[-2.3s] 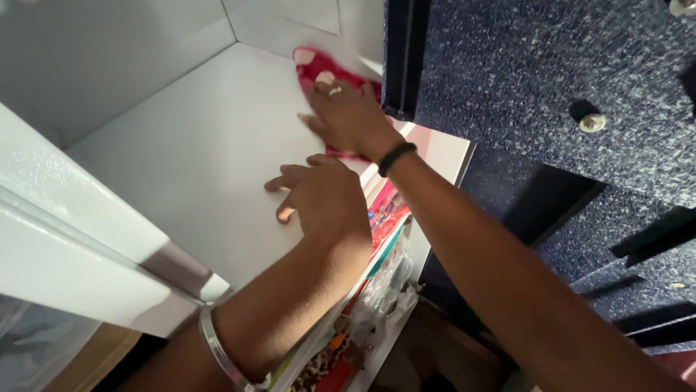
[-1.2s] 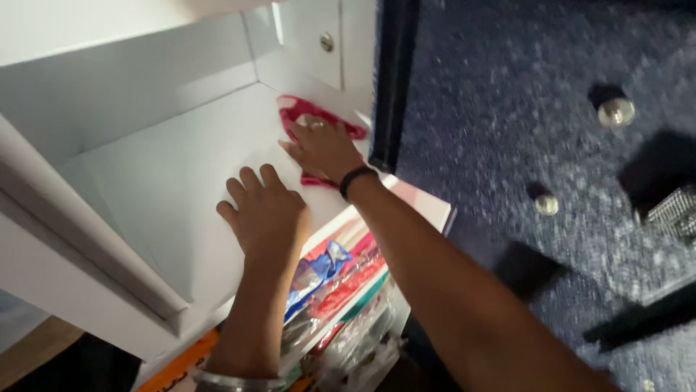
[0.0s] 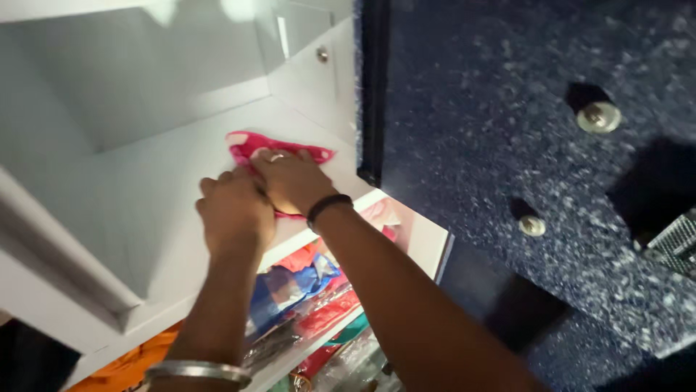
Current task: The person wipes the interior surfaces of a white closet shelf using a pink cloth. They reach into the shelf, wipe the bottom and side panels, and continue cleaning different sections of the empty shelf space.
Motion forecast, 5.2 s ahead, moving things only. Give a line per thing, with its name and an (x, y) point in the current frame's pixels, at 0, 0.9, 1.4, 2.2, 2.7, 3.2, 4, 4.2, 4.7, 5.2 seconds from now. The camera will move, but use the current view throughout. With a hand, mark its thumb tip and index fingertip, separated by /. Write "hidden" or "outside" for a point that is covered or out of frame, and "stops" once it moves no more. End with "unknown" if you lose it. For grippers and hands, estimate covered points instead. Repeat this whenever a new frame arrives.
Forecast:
pink polka-dot cloth: (276, 163) (270, 164) (273, 163) (276, 164) (279, 156) (270, 160) (275, 157) (276, 156) (265, 156) (276, 149)
left hand: (261, 190)/(251, 188) (263, 190)/(249, 177) (257, 181)/(241, 171) (259, 185)/(243, 172) (261, 192)/(244, 176) (258, 182)/(242, 174) (262, 177)/(245, 174) (262, 178)/(246, 175) (260, 177)/(245, 173) (265, 178)/(240, 169)
right hand: (261, 183)/(257, 160) (255, 179)/(247, 166) (256, 183)/(249, 167) (262, 182)/(255, 164) (266, 172)/(261, 155) (262, 175)/(254, 160) (265, 171)/(257, 157) (267, 174)/(260, 157) (259, 178)/(248, 156) (263, 166)/(261, 143)

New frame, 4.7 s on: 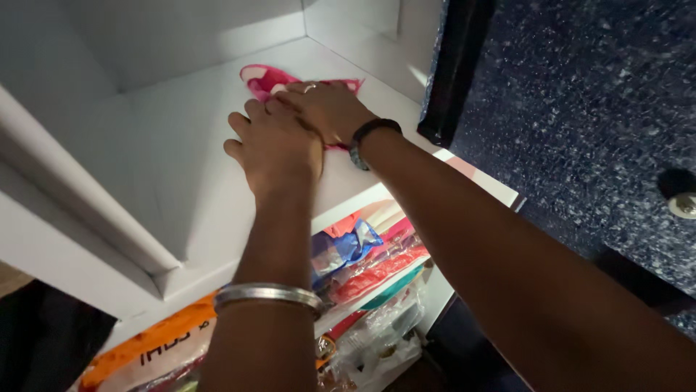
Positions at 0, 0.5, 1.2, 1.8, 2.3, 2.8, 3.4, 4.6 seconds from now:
pink polka-dot cloth: (298, 96) (309, 88) (233, 123) (280, 132) (241, 119) (233, 129) (209, 142) (189, 149)
left hand: (296, 121)/(277, 115) (303, 122)/(272, 109) (283, 158)/(234, 127) (246, 154)/(226, 163) (235, 154)/(216, 153) (217, 156)/(210, 156) (223, 156)/(195, 142) (202, 149)/(200, 145)
right hand: (291, 123)/(277, 96) (294, 109)/(291, 81) (227, 152)/(218, 138) (253, 155)/(257, 119) (225, 151)/(215, 111) (218, 161)/(208, 122) (211, 190)/(190, 148) (200, 182)/(192, 167)

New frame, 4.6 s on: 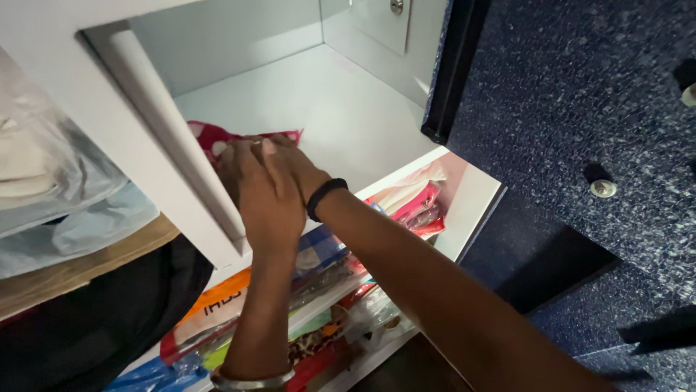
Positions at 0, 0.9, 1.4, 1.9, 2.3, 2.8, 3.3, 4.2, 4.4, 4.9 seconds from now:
pink polka-dot cloth: (241, 147) (303, 125) (302, 124) (273, 127) (316, 104) (344, 100) (368, 102) (378, 101) (387, 112) (393, 111)
left hand: (269, 147)/(263, 145) (276, 185)/(256, 180) (285, 155)/(264, 152) (284, 155)/(262, 144) (300, 148)/(265, 135) (310, 163)/(271, 137) (308, 159)/(271, 151) (313, 153)/(289, 142) stops
right hand: (250, 172)/(242, 160) (284, 136)/(280, 117) (292, 137)/(283, 117) (275, 145)/(257, 128) (306, 122)/(301, 104) (324, 110)/(330, 92) (337, 113)/(357, 92) (350, 107)/(370, 81) (367, 119)/(389, 94) (367, 133)/(396, 102)

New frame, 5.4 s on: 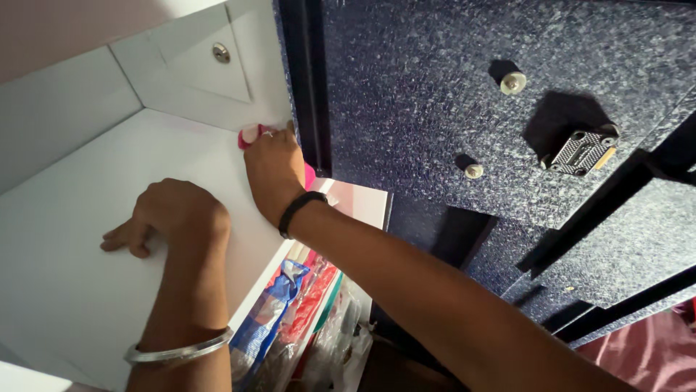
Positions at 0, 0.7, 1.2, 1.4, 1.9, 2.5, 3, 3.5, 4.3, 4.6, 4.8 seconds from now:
pink polka-dot cloth: (274, 155) (264, 147) (190, 180) (206, 160) (181, 177) (196, 144) (199, 145) (197, 149) (183, 139) (167, 129) (151, 124)
left hand: (186, 226)/(162, 228) (181, 227)/(164, 230) (170, 222)/(158, 226) (165, 216)/(154, 220) (162, 199)/(157, 202) (183, 182)/(157, 179) (186, 183)/(173, 181) (190, 177)/(157, 181) (191, 176)/(174, 178) (182, 181)/(177, 179) (174, 176)/(169, 173)
right hand: (269, 163)/(267, 159) (251, 154)/(252, 144) (190, 217)/(166, 189) (201, 181)/(172, 152) (182, 199)/(154, 174) (185, 154)/(172, 127) (189, 168)/(176, 135) (192, 189)/(176, 148) (179, 165)/(169, 134) (161, 156)/(154, 128) (152, 151)/(142, 133)

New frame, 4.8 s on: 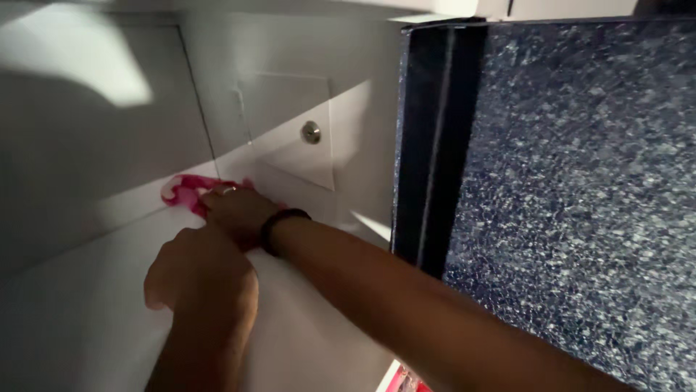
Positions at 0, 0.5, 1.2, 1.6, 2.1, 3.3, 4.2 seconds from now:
pink polka-dot cloth: (213, 198) (202, 183) (199, 173) (204, 177) (202, 177) (140, 227) (173, 194)
left hand: (223, 273)/(217, 266) (221, 238)/(213, 232) (214, 224)/(207, 222) (189, 217)/(174, 217) (188, 230)/(146, 231) (198, 234)/(163, 214) (194, 214)/(160, 201)
right hand: (206, 231)/(201, 207) (203, 207)/(199, 202) (194, 193)/(196, 185) (203, 197)/(197, 191) (211, 207)/(212, 200) (210, 242)/(221, 225) (206, 222)/(212, 218)

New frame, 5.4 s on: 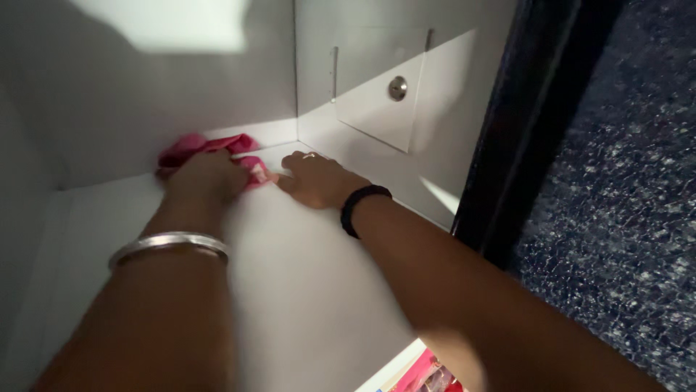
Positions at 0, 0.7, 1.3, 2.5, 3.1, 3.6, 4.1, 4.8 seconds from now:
pink polka-dot cloth: (211, 159) (159, 166) (132, 164) hidden hidden hidden hidden hidden
left hand: (250, 166)/(219, 163) (227, 179)/(177, 169) (204, 175)/(157, 175) unknown
right hand: (270, 174)/(289, 172) (263, 185)/(272, 171) (219, 191)/(218, 171) (222, 199)/(222, 180) (229, 191)/(233, 173) (222, 232)/(203, 189) (203, 325)/(197, 218) outside/(189, 329)

